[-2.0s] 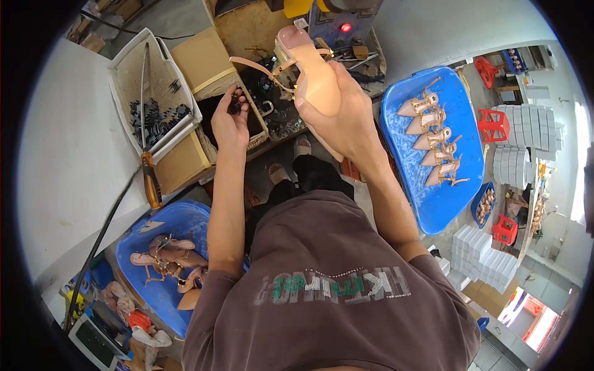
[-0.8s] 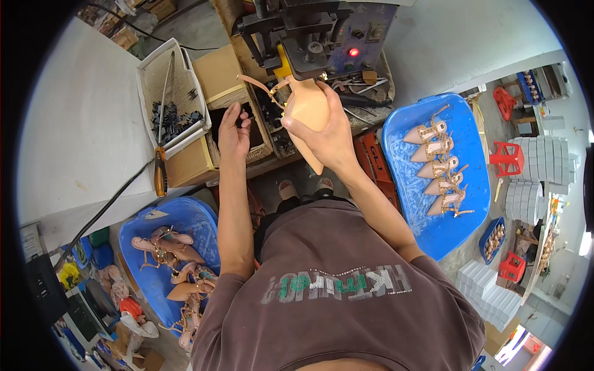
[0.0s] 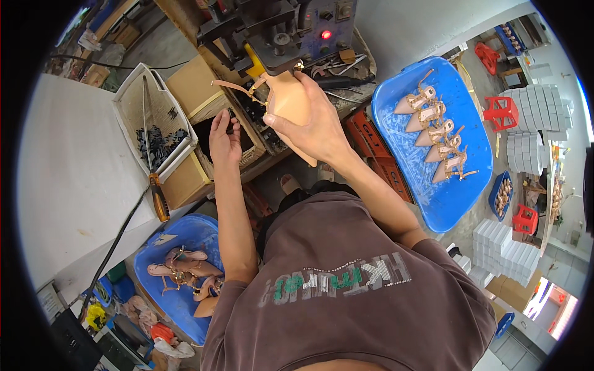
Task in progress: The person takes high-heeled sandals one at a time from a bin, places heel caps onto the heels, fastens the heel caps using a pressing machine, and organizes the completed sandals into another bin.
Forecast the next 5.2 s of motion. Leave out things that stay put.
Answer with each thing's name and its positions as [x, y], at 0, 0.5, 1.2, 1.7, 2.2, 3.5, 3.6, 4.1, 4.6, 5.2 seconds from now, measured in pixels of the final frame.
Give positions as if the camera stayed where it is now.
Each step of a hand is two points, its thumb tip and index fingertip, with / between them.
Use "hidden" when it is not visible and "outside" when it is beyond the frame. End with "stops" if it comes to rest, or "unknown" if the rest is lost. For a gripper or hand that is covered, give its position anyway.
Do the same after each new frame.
nude studded high-heeled sandal: [289, 104] [296, 88] [455, 175] [455, 181] hidden hidden hidden hidden hidden [457, 182]
nude studded high-heeled sandal: hidden hidden hidden hidden [176, 272] [214, 301] [218, 299] [229, 261] [217, 256] [321, 177]
bunch of small black heel caps: [230, 124] [229, 102] [227, 62] hidden hidden hidden hidden hidden hidden hidden
left hand: [223, 112]/[224, 109] [209, 115]/[216, 112] [231, 52]/[222, 52] [237, 73]/[231, 70] [183, 262]/[180, 264] [200, 285]/[209, 292] [201, 290]/[210, 298] [232, 262]/[235, 267] [260, 292]/[254, 288] [304, 170]/[306, 157]
right hand: [272, 121]/[304, 74] [264, 119]/[286, 85] [448, 175]/[450, 171] [444, 168]/[447, 166] [415, 107]/[422, 97] [303, 174]/[294, 162] [305, 172]/[296, 160] [268, 236]/[253, 225] [245, 193]/[241, 228] [346, 211]/[321, 164]

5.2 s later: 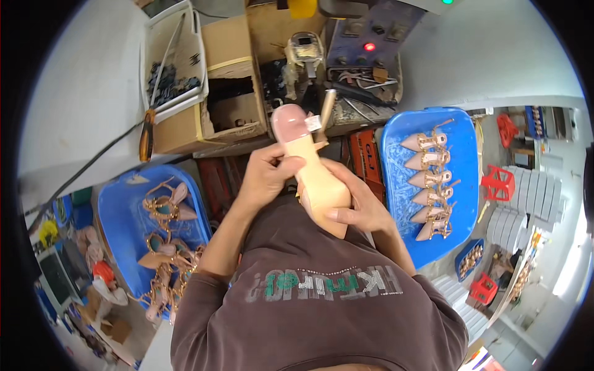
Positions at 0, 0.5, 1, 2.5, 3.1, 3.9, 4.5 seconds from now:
nude studded high-heeled sandal: [314, 176] [322, 88] [319, 75] [331, 87] [334, 93] [426, 158] [426, 134]
bunch of small black heel caps: hidden hidden [246, 90] [233, 87] [236, 91] hidden hidden
left hand: [300, 163]/[306, 152] [287, 111]/[286, 110] [235, 80]/[246, 78] [225, 77]/[232, 78] [232, 77]/[236, 80] [222, 80]/[225, 80] [291, 36]/[290, 30]
right hand: [327, 218]/[318, 164] [319, 117]/[343, 89] [310, 94]/[333, 74] [291, 107]/[322, 71] [295, 116]/[329, 73] [377, 181]/[398, 151] [409, 122]/[417, 121]

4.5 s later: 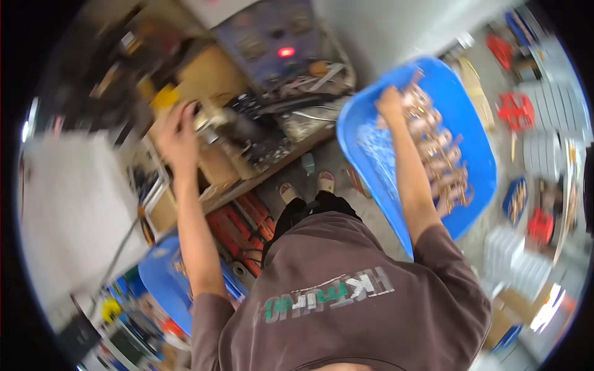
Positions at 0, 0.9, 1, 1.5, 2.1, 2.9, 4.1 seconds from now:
nude studded high-heeled sandal: hidden [200, 253] [199, 257] [199, 255] [196, 165] [183, 167] [196, 166]
bunch of small black heel caps: hidden hidden hidden hidden [204, 167] [200, 153] [199, 157]
left hand: [190, 111]/[187, 106] [203, 252]/[199, 247] [203, 255]/[200, 253] [181, 272]/[179, 229] [194, 151]/[201, 147] [192, 152]/[196, 148] [189, 153]/[193, 146]
right hand: [376, 100]/[385, 94] [228, 175]/[225, 161] [221, 209]/[209, 195] [239, 274]/[206, 234] [232, 172]/[237, 133] [224, 172]/[231, 131] [219, 170]/[228, 128]

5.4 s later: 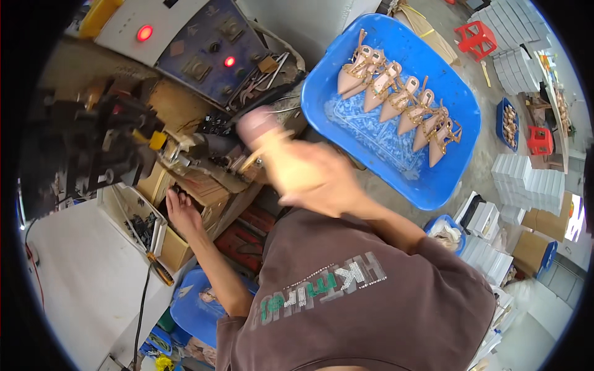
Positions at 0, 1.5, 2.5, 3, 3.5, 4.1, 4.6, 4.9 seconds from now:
nude studded high-heeled sandal: [283, 158] hidden [375, 86] stops
nude studded high-heeled sandal: hidden [226, 292] [198, 159] [194, 160] [196, 166] [190, 170] stops
left hand: [170, 192]/[172, 185] [208, 305]/[215, 302] [174, 183]/[179, 180] [180, 180]/[185, 177] [178, 181]/[182, 182] [169, 187]/[169, 182] [170, 182]/[173, 177] [176, 182]/[178, 176]
right hand: [293, 191]/[290, 146] [236, 190]/[227, 175] [213, 184]/[204, 141] [209, 188]/[199, 146] [210, 189]/[202, 146] [196, 199]/[192, 150] [197, 192]/[189, 143] [201, 193]/[198, 146]

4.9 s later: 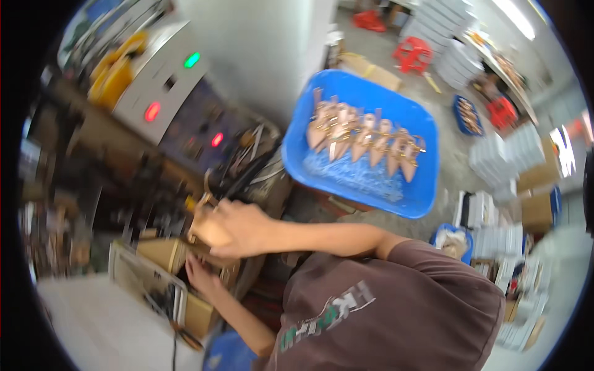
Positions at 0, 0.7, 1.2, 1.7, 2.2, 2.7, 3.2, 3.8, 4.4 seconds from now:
nude studded high-heeled sandal: [210, 228] [215, 229] [356, 135] [359, 130] [359, 132] [360, 134] stops
nude studded high-heeled sandal: outside outside outside outside outside [249, 333] [208, 233] stops
left hand: [189, 255]/[189, 251] [185, 261]/[184, 258] [164, 214]/[158, 213] [193, 244]/[180, 242] outside [240, 333]/[226, 322] [184, 261]/[177, 255] [177, 287]/[171, 280] [169, 283]/[166, 282]
right hand: [220, 251]/[211, 210] [237, 252]/[218, 218] [351, 134]/[352, 131] [346, 133]/[349, 125] [276, 183]/[272, 170] [298, 319]/[242, 306] [232, 244]/[219, 209] [223, 240]/[218, 203] [223, 241]/[215, 203]

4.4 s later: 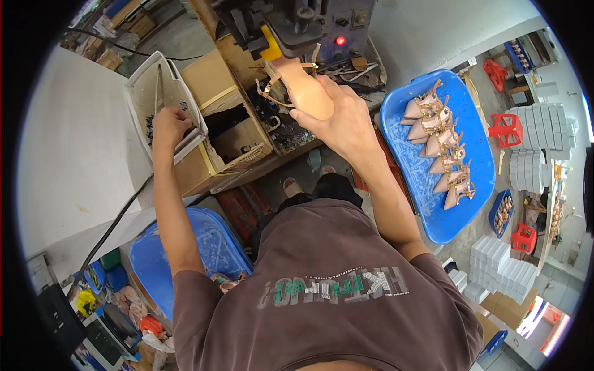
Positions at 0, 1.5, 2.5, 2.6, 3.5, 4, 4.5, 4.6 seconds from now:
nude studded high-heeled sandal: [304, 90] [320, 86] [468, 166] [459, 158] hidden hidden [448, 162] [448, 162]
nude studded high-heeled sandal: hidden hidden hidden hidden [233, 308] [230, 309] [203, 299] [194, 290]
left hand: [186, 122]/[183, 119] [228, 112]/[235, 106] [229, 60]/[227, 58] [247, 44]/[242, 41] [236, 299]/[222, 284] [246, 304]/[236, 294] [219, 283]/[209, 292] [214, 282]/[205, 290]
right hand: [300, 115]/[322, 78] [288, 117]/[308, 81] [448, 162]/[452, 158] [442, 154]/[444, 150] [371, 104]/[374, 97] [308, 169]/[301, 154] [320, 178]/[316, 165] [321, 180]/[317, 168]

